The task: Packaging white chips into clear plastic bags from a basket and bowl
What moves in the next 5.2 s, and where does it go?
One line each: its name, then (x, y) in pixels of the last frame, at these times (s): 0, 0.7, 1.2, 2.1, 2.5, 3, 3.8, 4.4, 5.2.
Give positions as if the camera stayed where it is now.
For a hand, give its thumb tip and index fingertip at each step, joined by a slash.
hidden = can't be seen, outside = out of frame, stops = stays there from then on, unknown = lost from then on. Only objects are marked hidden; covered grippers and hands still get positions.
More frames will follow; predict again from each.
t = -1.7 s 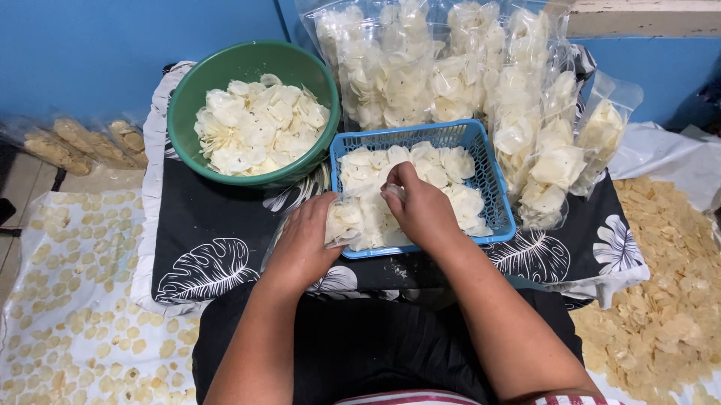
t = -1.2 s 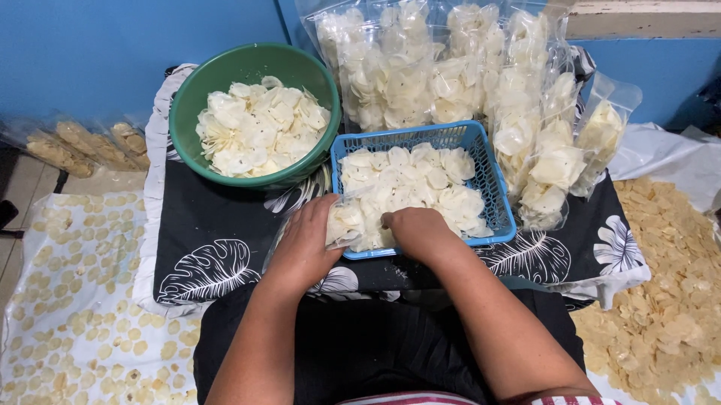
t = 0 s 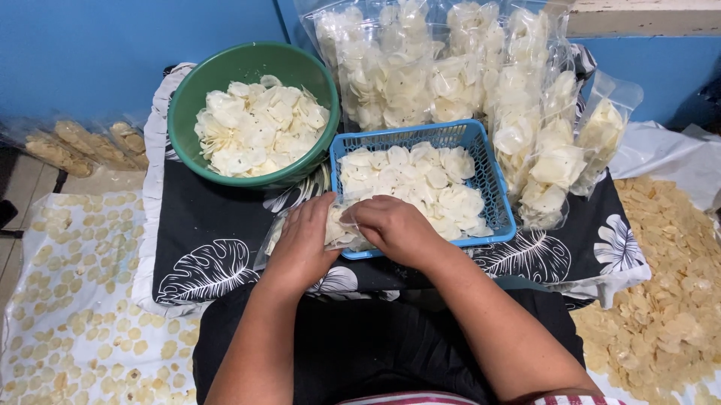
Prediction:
right hand: (358, 222)/(356, 224) (385, 191)/(387, 181) (392, 213)/(382, 212) (364, 224)/(351, 221) (381, 200)/(366, 191) (395, 222)/(388, 224) (362, 228)/(351, 223) (396, 200)/(387, 196) (372, 206)/(361, 199)

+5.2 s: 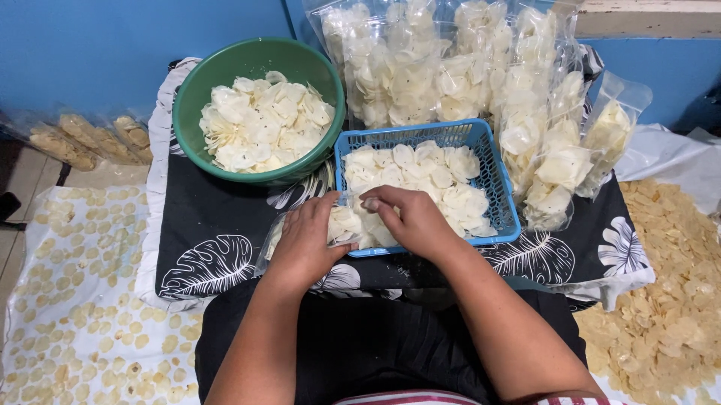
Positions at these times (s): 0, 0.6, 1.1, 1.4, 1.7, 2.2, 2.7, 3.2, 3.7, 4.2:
right hand: (375, 204)/(364, 197) (364, 221)/(352, 218) (391, 195)/(385, 190) (395, 224)/(385, 222) (383, 197)/(373, 191) (365, 220)/(354, 215) (378, 199)/(367, 190) (391, 228)/(385, 229) (362, 221)/(352, 215) (360, 223)/(348, 218)

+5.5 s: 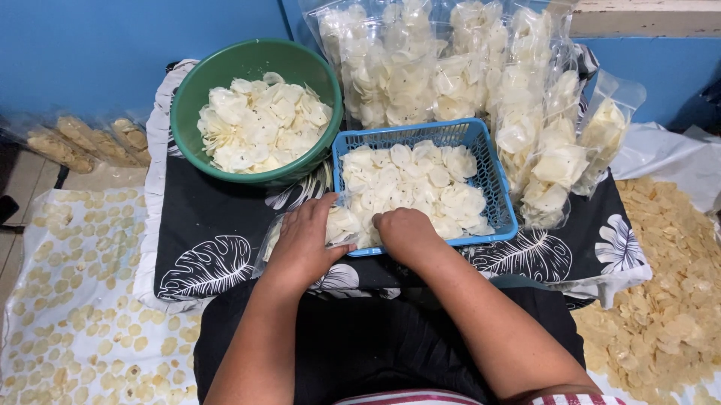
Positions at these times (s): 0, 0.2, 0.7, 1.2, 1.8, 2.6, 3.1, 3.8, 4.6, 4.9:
right hand: (387, 223)/(382, 224) (388, 223)/(381, 224) (366, 203)/(359, 200) (357, 222)/(351, 216) (356, 223)/(351, 218) (383, 196)/(379, 193) (384, 223)/(382, 225) (386, 221)/(379, 221) (376, 206)/(370, 206) (372, 200)/(365, 197)

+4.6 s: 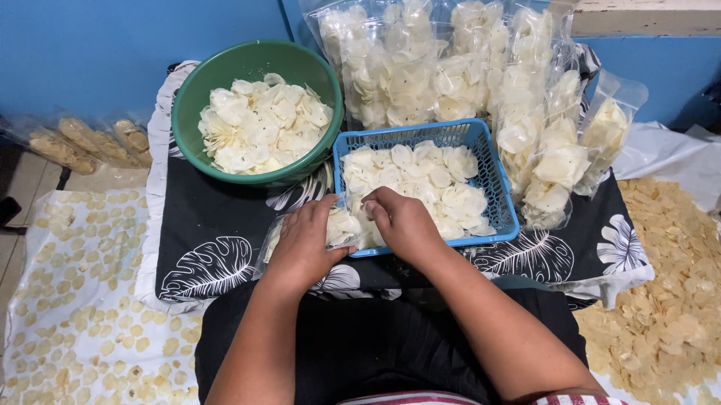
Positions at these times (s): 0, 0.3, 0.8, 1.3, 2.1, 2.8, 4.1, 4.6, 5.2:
clear plastic bag of white chips: (328, 228) (327, 228) (326, 230) (326, 230) (327, 230) (326, 231) (313, 193) (337, 197) (335, 209)
left hand: (348, 252)/(335, 197) (347, 252)/(334, 198) (347, 252)/(335, 198) (347, 253)/(335, 198) (349, 252)/(336, 198) (347, 252)/(335, 198) (341, 204)/(300, 157) (365, 221)/(335, 166) (366, 232)/(342, 166)
right hand: (375, 207)/(369, 207) (371, 201)/(364, 198) (355, 228)/(347, 226) (369, 203)/(360, 197) (386, 223)/(381, 219) (361, 223)/(348, 219) (394, 232)/(386, 220) (379, 184)/(367, 176) (356, 204)/(346, 202)

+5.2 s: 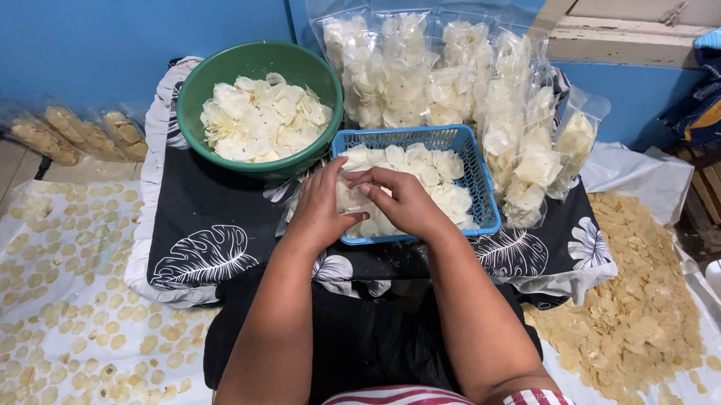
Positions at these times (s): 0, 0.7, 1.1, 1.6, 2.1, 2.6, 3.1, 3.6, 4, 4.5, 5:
clear plastic bag of white chips: (338, 197) (340, 192) (330, 176) (327, 182) (335, 187) (341, 196) (341, 198) (340, 199) (340, 198) (331, 182) (336, 183)
small pinch of white chips: hidden hidden hidden hidden (402, 151) (372, 183) (365, 182) hidden hidden hidden hidden
left hand: (365, 220)/(347, 158) (361, 212)/(345, 161) (354, 191)/(314, 152) (342, 207)/(313, 159) (346, 209)/(323, 170) (350, 218)/(340, 173) (352, 219)/(342, 174) (351, 218)/(341, 175) (351, 215)/(338, 175) (346, 201)/(321, 162) (349, 201)/(323, 162)
right hand: (363, 188)/(352, 186) (374, 185)/(362, 183) (396, 172)/(390, 172) (384, 217)/(379, 216) (415, 151)/(403, 142) (368, 181)/(366, 182) (372, 175)/(370, 185) (366, 186)/(363, 182) (366, 191)/(356, 186) (438, 186)/(433, 186) (400, 208)/(397, 197)

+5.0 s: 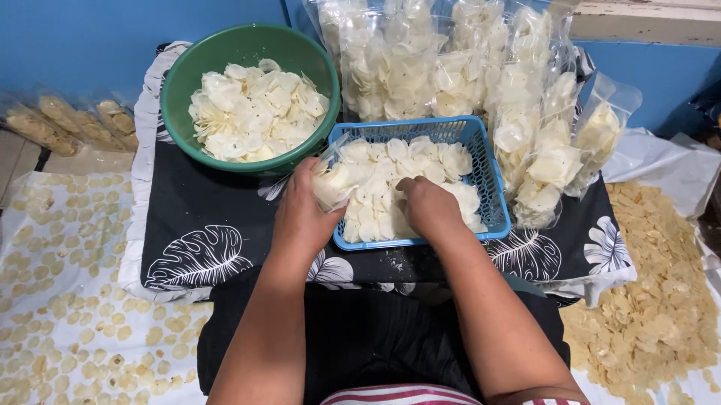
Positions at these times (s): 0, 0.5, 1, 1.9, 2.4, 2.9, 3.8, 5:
clear plastic bag of white chips: (331, 183) (334, 183) (337, 182) (338, 187) (337, 188) (337, 187) (336, 189) (336, 198)
round white chip: hidden hidden hidden hidden hidden hidden (410, 176) (360, 188)
left hand: (346, 203)/(317, 160) (347, 206)/(321, 159) (351, 206)/(325, 162) (348, 212)/(324, 166) (347, 210)/(324, 166) (347, 211)/(324, 165) (346, 213)/(324, 165) (348, 217)/(333, 170)
right hand: (404, 204)/(401, 192) (391, 202)/(383, 190) (416, 193)/(416, 181) (427, 201)/(426, 187) (432, 213)/(425, 195) (412, 199)/(397, 176) (429, 174)/(420, 172) (384, 198)/(352, 193)

